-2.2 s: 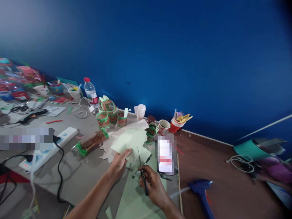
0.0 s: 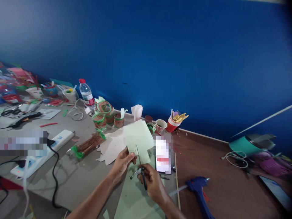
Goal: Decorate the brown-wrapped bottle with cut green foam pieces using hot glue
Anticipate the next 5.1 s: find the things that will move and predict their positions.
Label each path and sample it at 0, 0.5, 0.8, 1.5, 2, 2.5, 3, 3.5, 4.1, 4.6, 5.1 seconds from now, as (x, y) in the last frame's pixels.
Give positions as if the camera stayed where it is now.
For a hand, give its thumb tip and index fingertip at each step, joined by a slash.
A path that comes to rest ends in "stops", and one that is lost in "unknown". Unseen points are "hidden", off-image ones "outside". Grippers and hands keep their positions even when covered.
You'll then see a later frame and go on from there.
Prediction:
black-handled scissors: (141, 168) (141, 171) (141, 172) (143, 172) (144, 174) (144, 170) (143, 171) (143, 172) (142, 170) (142, 170) (147, 167)
medium pale green foam sheet: (138, 139) (138, 140) (134, 139) (136, 140) (140, 147) (146, 145) (146, 147) (146, 147) (147, 147) (147, 147) (149, 152)
left hand: (135, 153)/(135, 155) (134, 151)/(132, 154) (130, 149)/(129, 147) (128, 151)/(128, 150) (137, 161)/(138, 154) (137, 159)/(135, 161) (137, 159)/(132, 164) (137, 160)/(134, 166) (137, 158)/(132, 165) (137, 158)/(131, 164) (136, 155)/(137, 158)
right hand: (135, 175)/(138, 170) (139, 177)/(137, 174) (145, 183)/(138, 180) (146, 183)/(140, 178) (142, 184)/(141, 178) (141, 177)/(139, 170) (140, 179)/(138, 172) (139, 180)/(138, 172) (139, 179)/(138, 173) (137, 177)/(138, 172) (151, 176)/(143, 169)

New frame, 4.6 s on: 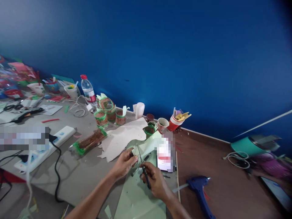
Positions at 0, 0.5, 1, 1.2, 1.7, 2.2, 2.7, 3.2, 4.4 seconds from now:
black-handled scissors: (144, 168) (149, 165) (168, 165) (170, 163) (161, 163) (177, 163) (150, 165) (147, 168) (145, 170)
medium pale green foam sheet: (149, 145) (151, 150) (154, 157) (154, 158) (147, 170) (147, 170) (147, 170) hidden hidden
left hand: (139, 156)/(133, 162) (138, 152)/(138, 155) (138, 153)/(135, 154) (138, 153)/(136, 155) (137, 150)/(135, 148) (137, 150)/(137, 149) (135, 151)/(133, 147) (135, 150)/(134, 147) (135, 151)/(132, 146)
right hand: (139, 174)/(139, 170) (153, 174)/(145, 167) (179, 173)/(160, 166) (181, 173)/(161, 163) (166, 164)/(152, 161) (185, 173)/(164, 160) (149, 170)/(143, 165) (144, 176)/(140, 171) (140, 179)/(138, 174)

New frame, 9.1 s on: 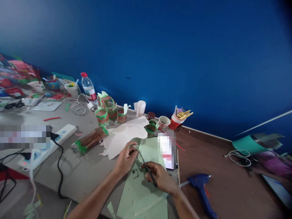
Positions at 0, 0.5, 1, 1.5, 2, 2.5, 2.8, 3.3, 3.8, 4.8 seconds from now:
small pale green foam piece: (137, 148) (137, 149) (137, 149) (137, 149) (137, 148) (139, 152) stops
left hand: (137, 152)/(136, 145) (138, 152)/(137, 146) (138, 152)/(137, 146) (138, 152)/(138, 146) (138, 152)/(137, 145) (141, 153)/(138, 150) (143, 153)/(140, 151) (142, 152)/(138, 153) stops

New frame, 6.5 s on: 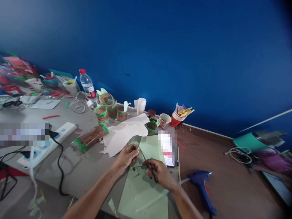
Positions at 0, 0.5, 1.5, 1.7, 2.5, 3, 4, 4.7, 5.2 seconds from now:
black-handled scissors: (147, 164) (147, 164) (148, 164) (148, 164) (147, 163) (147, 163) (145, 164) (145, 164) (156, 156)
left hand: (141, 149)/(137, 154) (141, 149)/(136, 154) (142, 149)/(138, 154) (142, 149)/(138, 154) (145, 154)/(139, 160) (144, 152)/(139, 156) (140, 151)/(137, 155) stops
right hand: (143, 172)/(143, 168) (142, 172)/(142, 169) (143, 172)/(142, 169) (143, 172)/(142, 169) (146, 170)/(141, 168) (147, 169)/(141, 167) (145, 168)/(138, 167) (144, 168)/(140, 168) (153, 160)/(151, 152)

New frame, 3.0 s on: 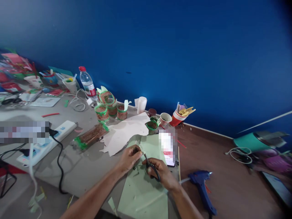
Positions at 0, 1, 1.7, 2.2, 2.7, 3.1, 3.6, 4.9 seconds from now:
black-handled scissors: (147, 162) (145, 163) (145, 163) (157, 155) (159, 156) (159, 155) (161, 154) (156, 156)
small pale green foam piece: (142, 151) (141, 151) (141, 151) (141, 151) (146, 157) (148, 160) (149, 160) (147, 155)
left hand: (144, 151)/(139, 155) (141, 150)/(138, 154) (142, 150)/(137, 155) (143, 150)/(136, 155) (146, 159)/(141, 161) (147, 163)/(142, 163) (149, 162)/(145, 163) (147, 153)/(143, 154)
right hand: (147, 169)/(141, 166) (145, 168)/(139, 166) (145, 168)/(140, 167) (153, 160)/(152, 151) (151, 160)/(154, 150) (150, 160)/(154, 150) (153, 157)/(156, 150) (147, 160)/(151, 153)

